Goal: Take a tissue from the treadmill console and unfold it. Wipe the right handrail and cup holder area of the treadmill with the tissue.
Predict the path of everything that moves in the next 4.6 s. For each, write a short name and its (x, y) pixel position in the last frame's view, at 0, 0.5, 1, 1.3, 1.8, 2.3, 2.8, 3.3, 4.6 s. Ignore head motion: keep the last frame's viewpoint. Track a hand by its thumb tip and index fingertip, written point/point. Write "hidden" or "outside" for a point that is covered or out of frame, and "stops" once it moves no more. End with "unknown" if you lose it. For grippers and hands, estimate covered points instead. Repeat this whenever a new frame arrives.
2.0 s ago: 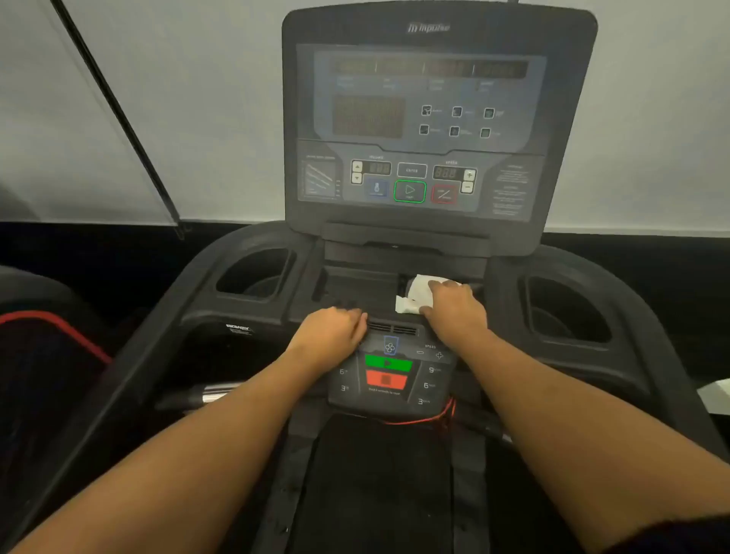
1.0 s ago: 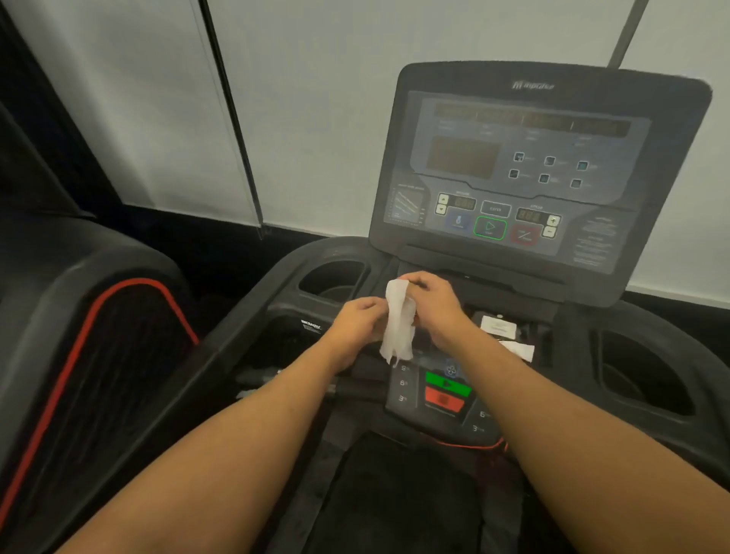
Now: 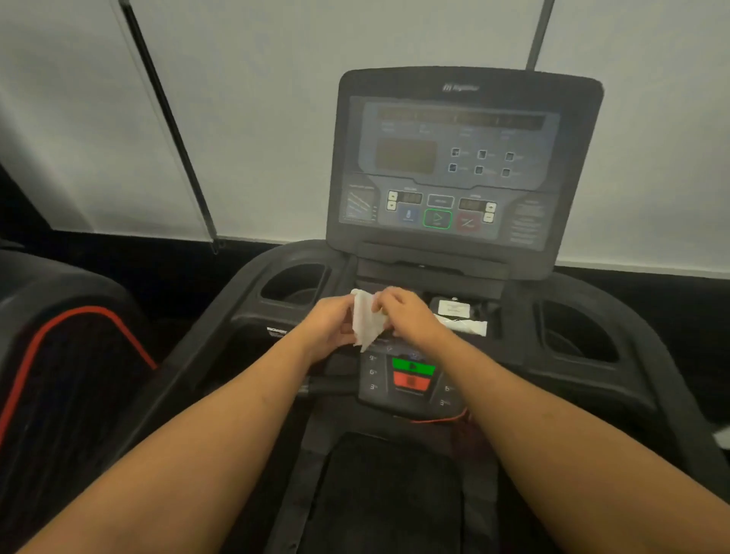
white tissue: (366, 318) (586, 386) outside outside outside outside outside outside outside
left hand: (362, 301)/(374, 308) (600, 378)/(602, 390) outside outside outside outside outside outside outside
right hand: (376, 300)/(370, 314) (602, 425)/(596, 366) outside outside outside outside outside outside outside

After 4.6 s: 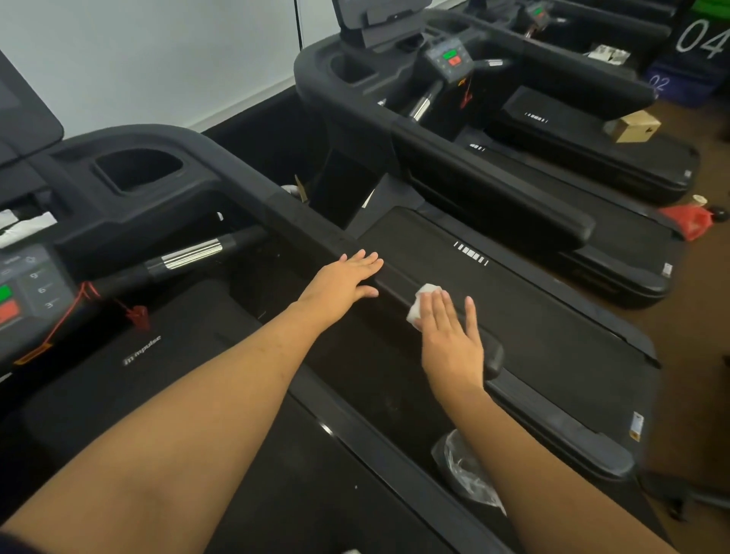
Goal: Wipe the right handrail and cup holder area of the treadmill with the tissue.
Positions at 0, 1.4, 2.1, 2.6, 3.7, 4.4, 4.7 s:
white tissue: (424, 305) (421, 299) (381, 270) (362, 257) (332, 236) (329, 225) (306, 208)
left hand: (373, 289)/(380, 254) (373, 288)/(381, 254) (360, 285)/(368, 241) (318, 232)/(298, 212) (315, 214)/(298, 236) (286, 204)/(277, 224) (273, 199)/(268, 218)
right hand: (435, 333)/(435, 287) (420, 313)/(431, 276) (383, 292)/(386, 247) (367, 279)/(368, 235) (335, 252)/(341, 214) (342, 245)/(326, 228) (311, 231)/(304, 211)

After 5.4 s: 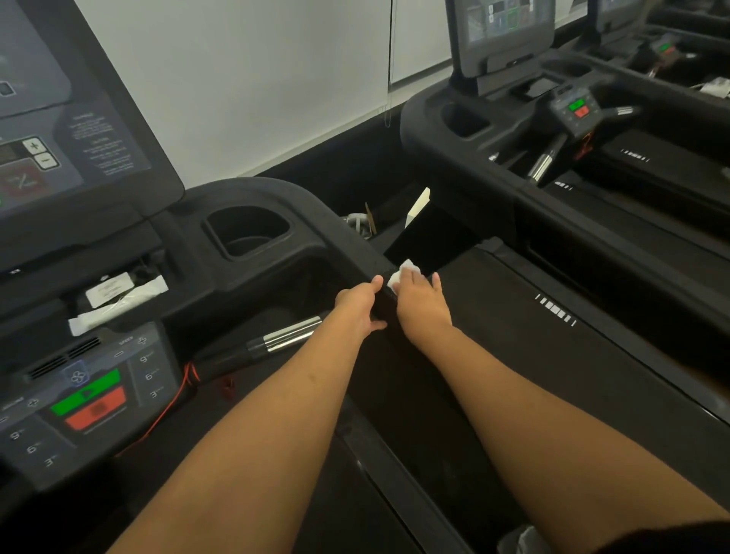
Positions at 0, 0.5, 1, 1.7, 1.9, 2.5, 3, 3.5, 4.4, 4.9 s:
white tissue: (403, 276) (394, 275) (395, 283) (362, 256) (353, 245) (312, 219) (253, 262) (239, 266) (295, 242) (315, 222)
left hand: (386, 282)/(374, 293) (389, 288)/(380, 297) (381, 281)/(373, 296) (319, 284)/(321, 286) (313, 266)/(315, 270) (290, 281)/(294, 282) (253, 296)/(262, 289) (228, 316)/(238, 313) (265, 250)/(279, 255) (251, 234)/(258, 270)
right hand: (405, 306)/(403, 266) (391, 314)/(396, 258) (396, 312)/(401, 261) (374, 278)/(368, 238) (359, 263)/(357, 224) (324, 237)/(310, 202) (268, 282)/(246, 246) (250, 292)/(234, 252) (303, 260)/(291, 227) (321, 242)/(314, 205)

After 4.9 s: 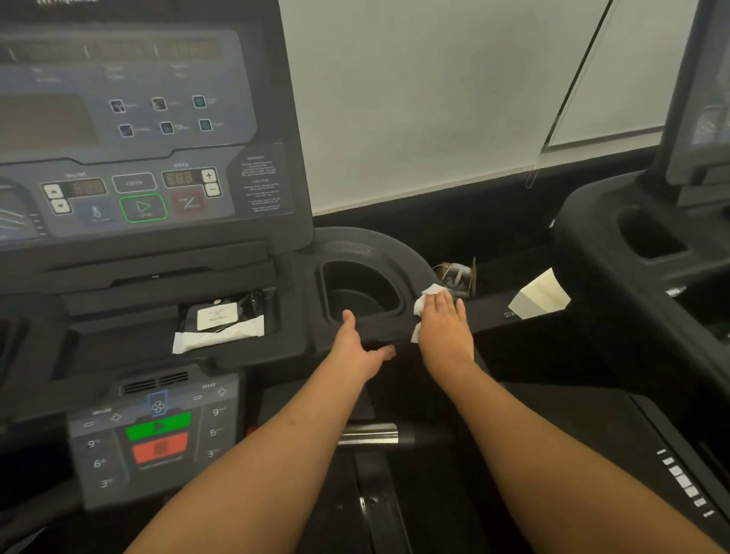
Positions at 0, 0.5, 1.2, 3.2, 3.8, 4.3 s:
white tissue: (428, 308) (428, 311) (415, 273) (390, 252) (355, 237) (426, 309)
left hand: (358, 303)/(351, 334) (352, 328)/(326, 353) (379, 313)/(367, 342) (380, 324)/(370, 339) unknown
right hand: (425, 332)/(433, 289) (428, 342)/(436, 296) (411, 303)/(419, 265) (395, 277)/(394, 237) (363, 264)/(359, 227) (427, 332)/(432, 290)

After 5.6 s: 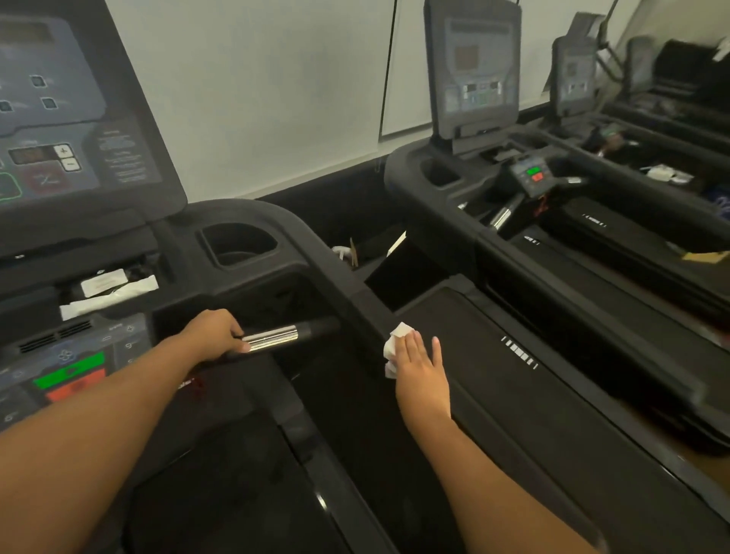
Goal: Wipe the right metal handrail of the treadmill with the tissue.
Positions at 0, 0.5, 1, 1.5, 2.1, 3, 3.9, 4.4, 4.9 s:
white tissue: (397, 346) (362, 330) (310, 328) (317, 318) (317, 322) (314, 318) (311, 323) (298, 324) (288, 324)
left hand: (249, 351)/(240, 343) (248, 347)/(243, 341) (248, 346)/(244, 339) (248, 344)/(242, 336) (248, 355)/(244, 328) (201, 365)/(214, 338) stops
right hand: (405, 371)/(403, 327) (372, 348)/(361, 309) (323, 330)/(299, 303) (333, 335)/(322, 314) (328, 336)/(318, 303) (322, 344)/(318, 309) (324, 344)/(313, 304) (314, 340)/(296, 310) (303, 341)/(289, 310)

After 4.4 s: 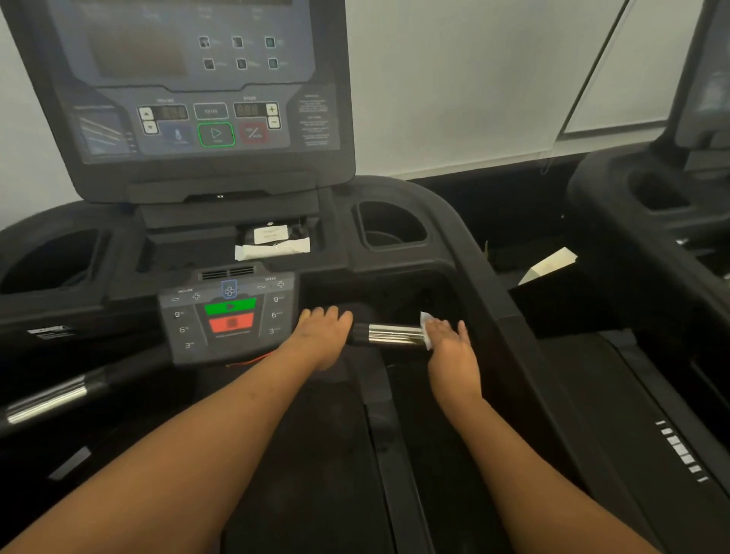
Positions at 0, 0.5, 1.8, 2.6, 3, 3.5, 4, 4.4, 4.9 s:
white tissue: (428, 329) (417, 325) (426, 328) (403, 324) (399, 324) (396, 333) (377, 325) (388, 334) (384, 326)
right hand: (440, 353)/(430, 314) (427, 349)/(423, 311) (439, 355)/(431, 315) (418, 343)/(409, 310) (413, 346)/(405, 311) (409, 370)/(399, 329) (390, 343)/(386, 307) (363, 339)/(375, 309) (360, 383)/(380, 320)

